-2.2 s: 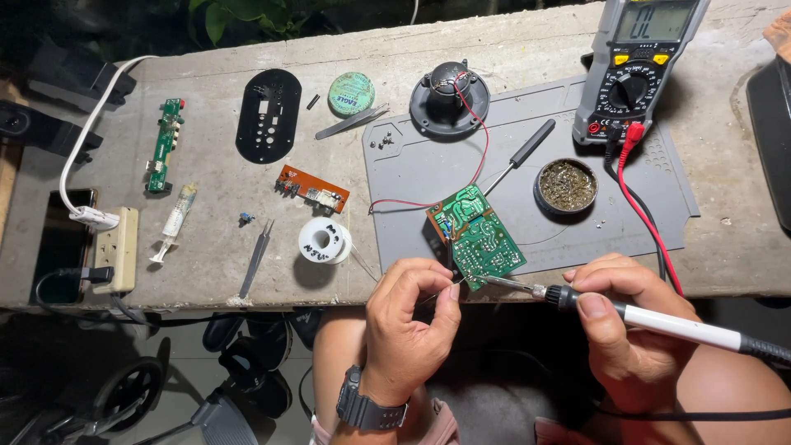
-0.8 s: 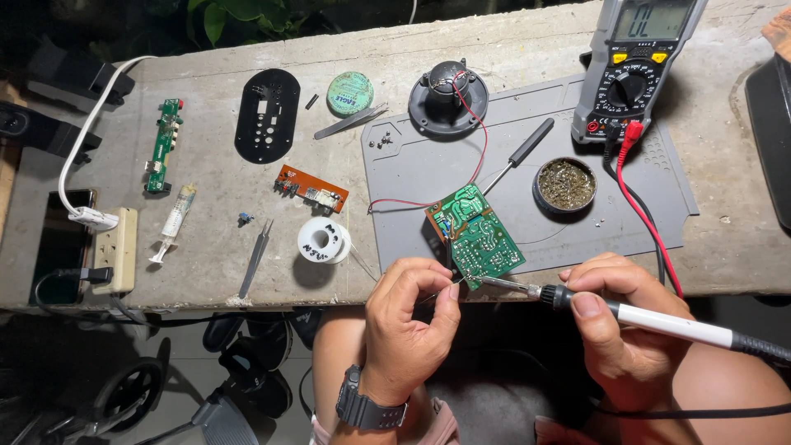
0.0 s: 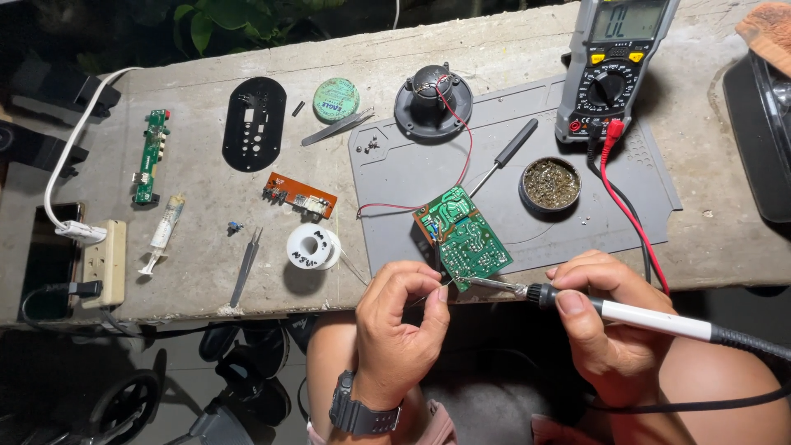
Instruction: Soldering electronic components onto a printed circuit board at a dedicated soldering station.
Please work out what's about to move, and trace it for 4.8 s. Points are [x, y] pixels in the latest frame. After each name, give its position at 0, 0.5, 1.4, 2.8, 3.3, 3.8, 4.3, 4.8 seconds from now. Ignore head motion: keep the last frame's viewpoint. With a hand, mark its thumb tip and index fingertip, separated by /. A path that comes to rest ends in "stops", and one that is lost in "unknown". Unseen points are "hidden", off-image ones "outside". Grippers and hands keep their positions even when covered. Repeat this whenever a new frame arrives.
white and black soldering iron: [608, 309] [607, 311] [611, 310] [609, 309] [633, 309] [635, 315] [630, 315] [647, 318]
left hand: [438, 287]/[435, 291] [440, 288]/[435, 292] [438, 286]/[435, 292] [439, 286]/[434, 293] [436, 283]/[435, 289] [430, 280]/[427, 287] [423, 285]/[412, 295] [426, 291]/[417, 299]
right hand: [569, 293]/[560, 289] [567, 294]/[559, 290] [572, 292]/[564, 288] [569, 292]/[562, 288] [596, 288]/[583, 287] [596, 295]/[582, 291] [595, 298]/[590, 291] [616, 297]/[615, 283]

